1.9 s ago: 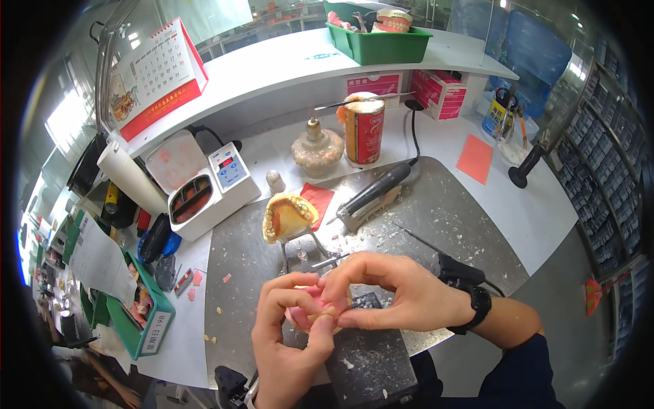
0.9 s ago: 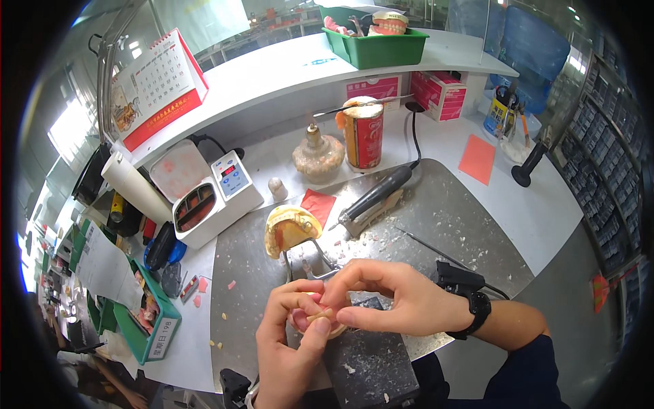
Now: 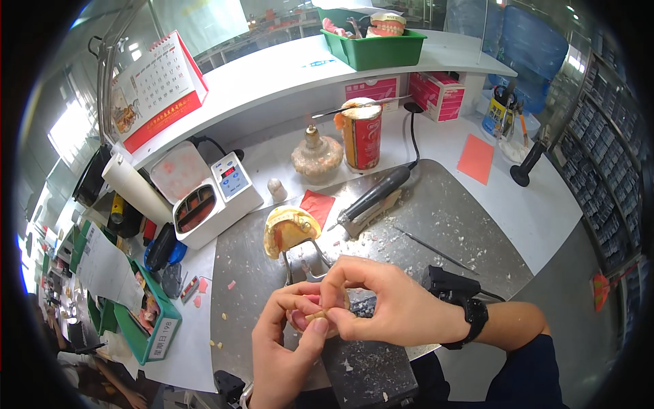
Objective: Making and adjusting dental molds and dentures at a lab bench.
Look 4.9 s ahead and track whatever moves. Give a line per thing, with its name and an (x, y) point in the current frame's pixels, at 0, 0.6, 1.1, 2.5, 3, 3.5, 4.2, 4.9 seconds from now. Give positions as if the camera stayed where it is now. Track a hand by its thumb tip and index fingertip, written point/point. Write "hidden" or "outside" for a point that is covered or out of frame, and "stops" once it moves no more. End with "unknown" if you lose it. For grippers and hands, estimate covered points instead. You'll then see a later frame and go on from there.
hinged articulator with dental casts and pink wax denture: (313, 305) (313, 306) (313, 304) (309, 302) (308, 302) (310, 302) (299, 293) (270, 303)
metal wax spatula: (362, 105) (362, 105) (362, 105) (442, 256) (415, 319) (411, 277) (395, 159) (381, 101)
left hand: (325, 320)/(314, 310) (331, 316)/(319, 311) (329, 318)/(316, 309) (333, 334)/(286, 289) (325, 334)/(279, 290) (331, 333)/(281, 288) (317, 330)/(271, 278) (211, 305)/(203, 298)
right hand: (335, 322)/(333, 306) (337, 320)/(331, 305) (339, 324)/(331, 301) (451, 259)/(437, 253) (443, 324)/(445, 309) (457, 265)/(443, 262) (474, 181)/(456, 184) (427, 102)/(427, 97)

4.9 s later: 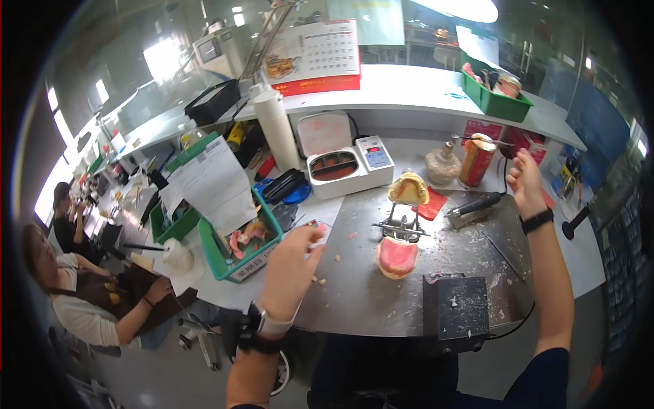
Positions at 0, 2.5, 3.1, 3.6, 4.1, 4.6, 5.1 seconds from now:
left hand: (324, 247)/(318, 239) outside/(145, 385) (285, 300)/(301, 315) (288, 291)/(309, 298) (291, 296)/(289, 282) (322, 307)/(315, 296) (283, 294)/(289, 300)
right hand: (519, 152)/(519, 147) (392, 183)/(389, 178) (341, 171)/(345, 169) (348, 166)/(352, 160) (329, 185)/(325, 182) (331, 303)/(315, 296) (330, 288)/(315, 285)

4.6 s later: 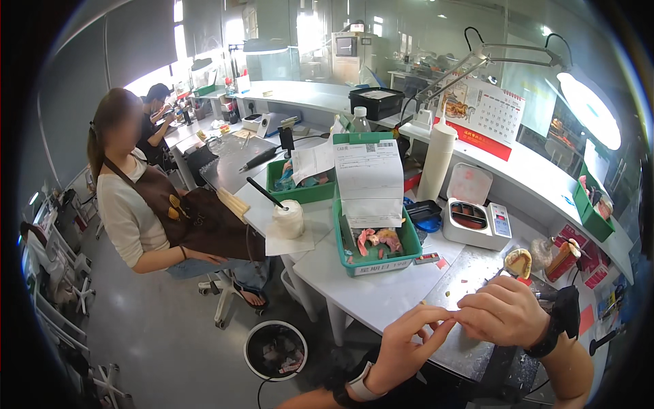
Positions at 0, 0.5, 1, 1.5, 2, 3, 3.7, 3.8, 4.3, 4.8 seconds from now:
hinged articulator with dental casts and pink wax denture: (516, 271) (516, 271) (516, 271) (516, 271) (531, 305) (539, 311) (534, 305) (534, 305) (531, 298) (531, 297)
metal wax spatula: (576, 246) (576, 246) (576, 246) (576, 246) (576, 246) (576, 246) (576, 246) (574, 246) (553, 311) (550, 314)
left hand: (448, 325)/(451, 314) (414, 303)/(417, 311) (436, 313)/(437, 316) (497, 377)/(516, 360) (497, 340)/(494, 296) (504, 347)/(495, 300) (498, 331)/(495, 293) (496, 331)/(496, 293) (494, 327)/(496, 286) (493, 326)/(495, 284)
right hand: (466, 324)/(465, 313) (469, 311)/(462, 305) (496, 239)/(490, 225) (527, 369)/(528, 360) (525, 319)/(527, 309) (524, 333)/(523, 323) (583, 268)/(575, 272) (585, 257)/(577, 261) (571, 310)/(564, 309) (563, 317)/(556, 316)

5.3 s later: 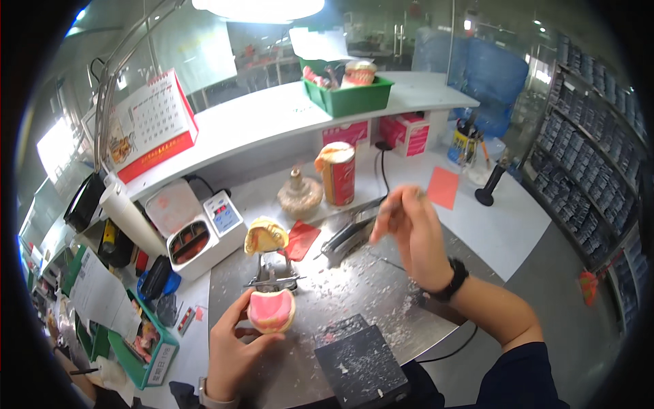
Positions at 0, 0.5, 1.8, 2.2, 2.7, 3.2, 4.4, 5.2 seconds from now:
hinged articulator with dental casts and pink wax denture: (272, 306) (256, 301) stops
metal wax spatula: (360, 209) (347, 146) hidden hidden (337, 149) stops
black rotary dental handpiece: (350, 233) (350, 233) hidden (336, 301) (364, 279) (363, 277) (382, 301) (376, 311)
left hand: (283, 337)/(250, 292) (188, 356)/(187, 349) (265, 249)/(265, 240) (276, 268)/(277, 257) (328, 294)/(325, 276) (334, 292)/(332, 275) (343, 316)/(336, 308) (358, 331)/(347, 319)
right hand: (405, 189)/(389, 196) (378, 131)/(371, 139) (303, 290)/(298, 260) (319, 294)/(306, 256) (329, 305)/(357, 277) (330, 304)/(357, 275) (352, 333)/(363, 300) (359, 354)/(367, 304)

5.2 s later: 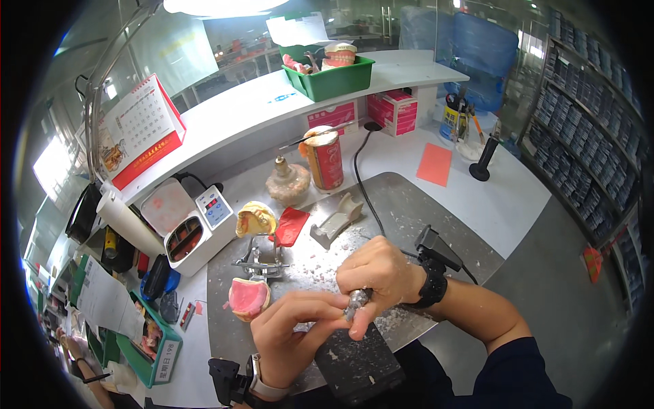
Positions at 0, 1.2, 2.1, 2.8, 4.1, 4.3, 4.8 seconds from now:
hinged articulator with dental casts and pink wax denture: (249, 292) (249, 292) (249, 292) (268, 295) (281, 314) stops
black rotary dental handpiece: (361, 297) (339, 238) (333, 209) stops
left hand: (346, 318)/(333, 306) (308, 330)/(285, 322) (293, 323)/(277, 314) (290, 322)/(252, 286) (318, 342)/(267, 300) stops
right hand: (348, 342)/(356, 290) (324, 258)/(335, 233) (308, 323)/(295, 310) (303, 291)/(301, 286) (306, 319)/(296, 312) stops

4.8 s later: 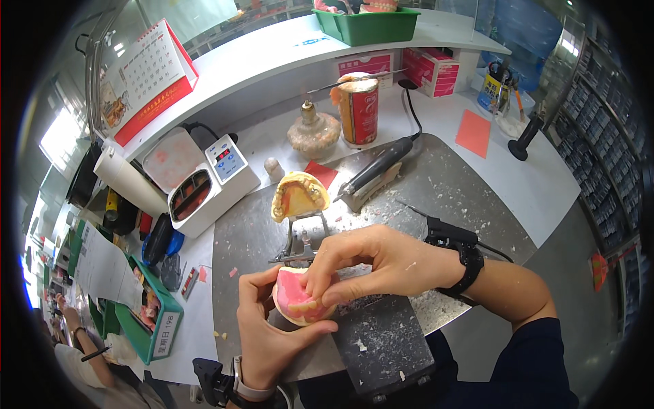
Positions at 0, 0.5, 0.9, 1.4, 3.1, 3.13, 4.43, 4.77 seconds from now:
hinged articulator with dental casts and pink wax denture: (297, 289) (284, 281) (278, 263) (270, 262) (281, 264) (286, 268) (298, 257) (299, 256)
left hand: (338, 327)/(279, 272) (308, 319)/(263, 260) (304, 311)/(242, 250) (259, 283)/(228, 240) (292, 298)/(261, 246) (303, 305)/(270, 247) (318, 299)/(293, 258) (311, 286)/(300, 273)
right hand: (332, 305)/(321, 294) (334, 201)/(328, 160) (321, 259)/(292, 234) (322, 281)/(292, 220) (335, 230)/(324, 202) (337, 232)/(329, 211) (326, 285)/(292, 239) (326, 283)/(298, 237)

